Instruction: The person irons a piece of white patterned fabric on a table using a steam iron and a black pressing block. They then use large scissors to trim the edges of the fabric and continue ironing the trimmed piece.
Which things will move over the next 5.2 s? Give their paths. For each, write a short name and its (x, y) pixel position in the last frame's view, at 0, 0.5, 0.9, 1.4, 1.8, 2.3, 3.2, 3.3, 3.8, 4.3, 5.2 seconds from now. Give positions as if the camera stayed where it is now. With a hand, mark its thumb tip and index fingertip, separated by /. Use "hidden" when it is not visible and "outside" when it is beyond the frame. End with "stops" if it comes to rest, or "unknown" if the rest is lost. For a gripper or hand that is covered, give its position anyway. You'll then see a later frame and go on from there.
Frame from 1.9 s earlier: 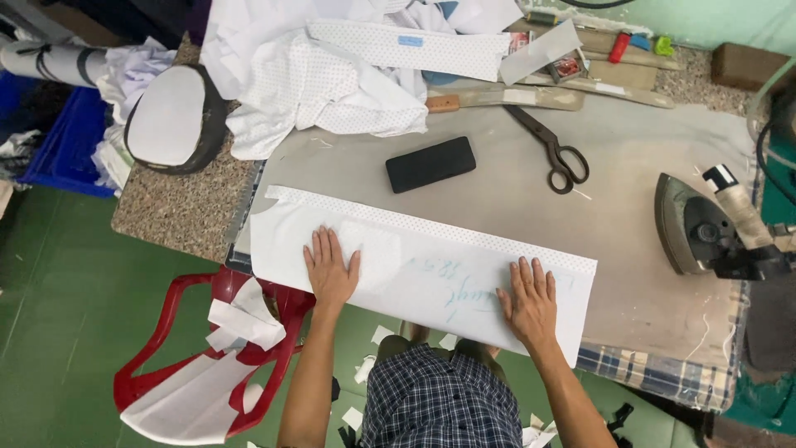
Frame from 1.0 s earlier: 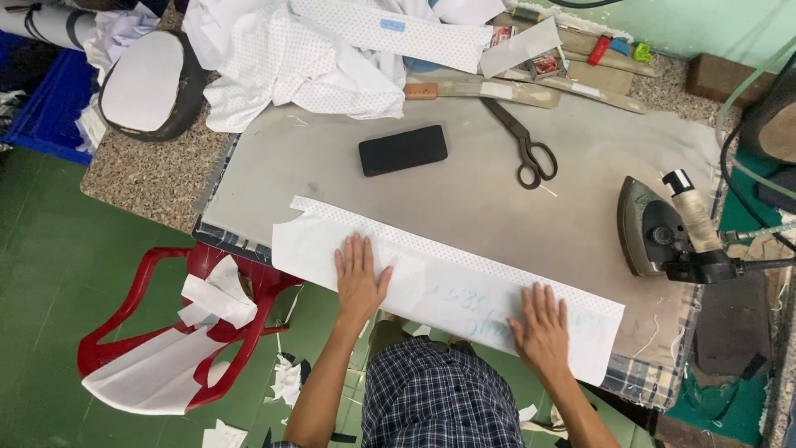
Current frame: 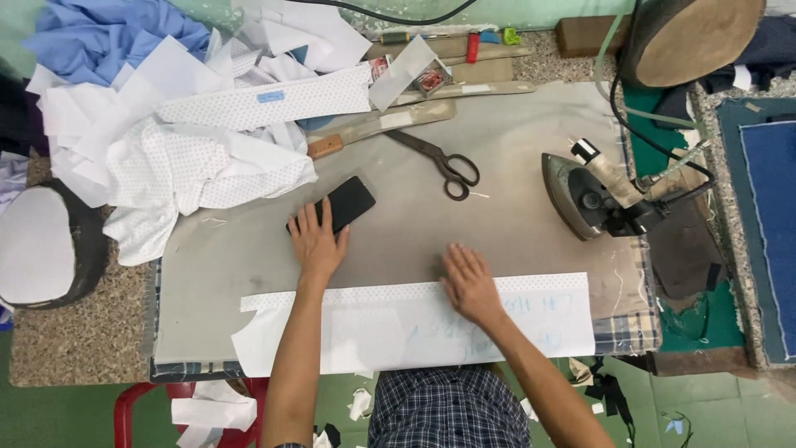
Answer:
black pressing block: (333, 209) (472, 278) (583, 286) (580, 295) stops
steam iron: (590, 199) (590, 199) (594, 194) (548, 252) (452, 301) (386, 300) (393, 303) (391, 301) (362, 295) (360, 293) (404, 297)
left hand: (346, 227)/(326, 200) (489, 296)/(464, 277) (622, 306)/(582, 287) (442, 384)/(401, 382) (360, 314)/(333, 300) (305, 310)/(285, 295) stops
right hand: (442, 279)/(442, 255) (615, 228)/(638, 189) (595, 169)/(593, 166) (547, 250)/(525, 220) (445, 309)/(436, 281) (381, 309)/(378, 280) (428, 310)/(388, 290) (387, 314)/(370, 280) (349, 300)/(352, 272) (340, 300)/(350, 276) (385, 305)/(398, 280)

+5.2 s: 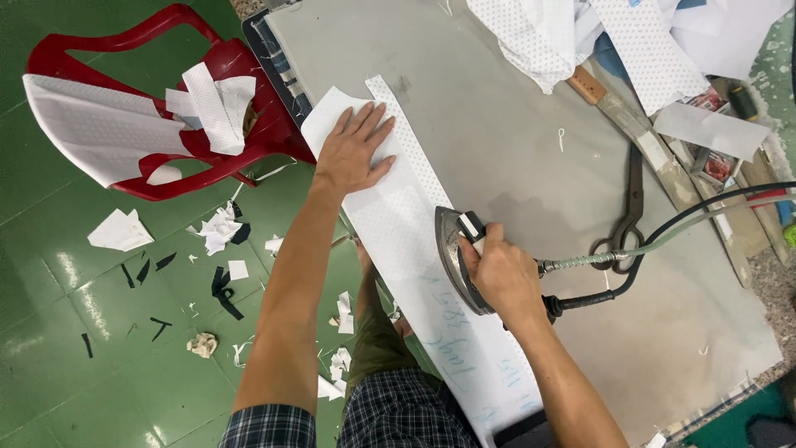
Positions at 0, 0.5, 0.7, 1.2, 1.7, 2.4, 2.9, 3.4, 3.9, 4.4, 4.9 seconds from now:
steam iron: (470, 258) (468, 257) (468, 259) (466, 255) (464, 257) (439, 195) (432, 174) (412, 137) (408, 132) (411, 139) (412, 137)
left hand: (394, 158)/(395, 120) (393, 158)/(398, 119) (392, 157)/(396, 121) (392, 154)/(396, 118) (392, 153)/(397, 118) (389, 149)/(393, 113) (383, 137)/(388, 102) (373, 121)/(377, 80) (356, 147)/(371, 112) unknown
right hand: (460, 243)/(486, 242) (471, 263)/(492, 239) (519, 317)/(501, 277) (464, 249)/(494, 253) (464, 253)/(492, 247) (434, 186)/(466, 188) (422, 170)/(454, 161) (403, 126)/(435, 125) (399, 115)/(428, 112) (405, 115)/(426, 104) (398, 115)/(431, 113)

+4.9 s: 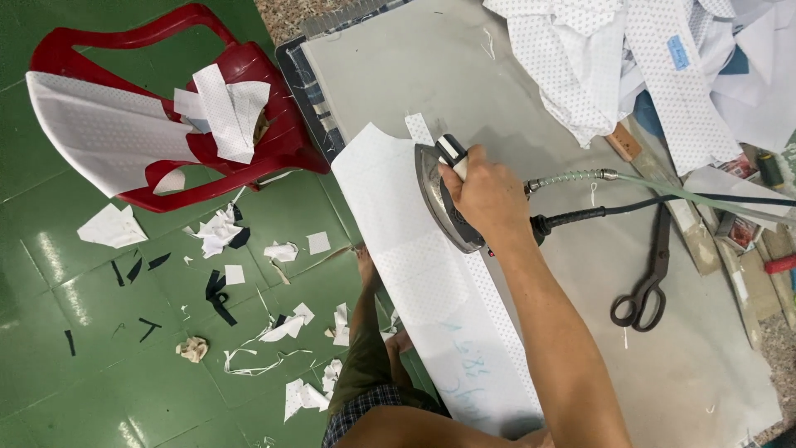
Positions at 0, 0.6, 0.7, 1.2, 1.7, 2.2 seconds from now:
steam iron: (453, 195) (442, 174) (440, 170) (440, 166) (438, 158) (434, 151)
left hand: outside (509, 323)/(524, 310) (494, 332)/(512, 309) (408, 183)/(382, 140) (407, 182)/(375, 140) (404, 178)/(373, 136)
right hand: (439, 171)/(472, 170) (431, 149)/(462, 155) (430, 144)/(461, 151) (427, 139)/(459, 145) (426, 130)/(458, 135) (424, 121)/(456, 126)

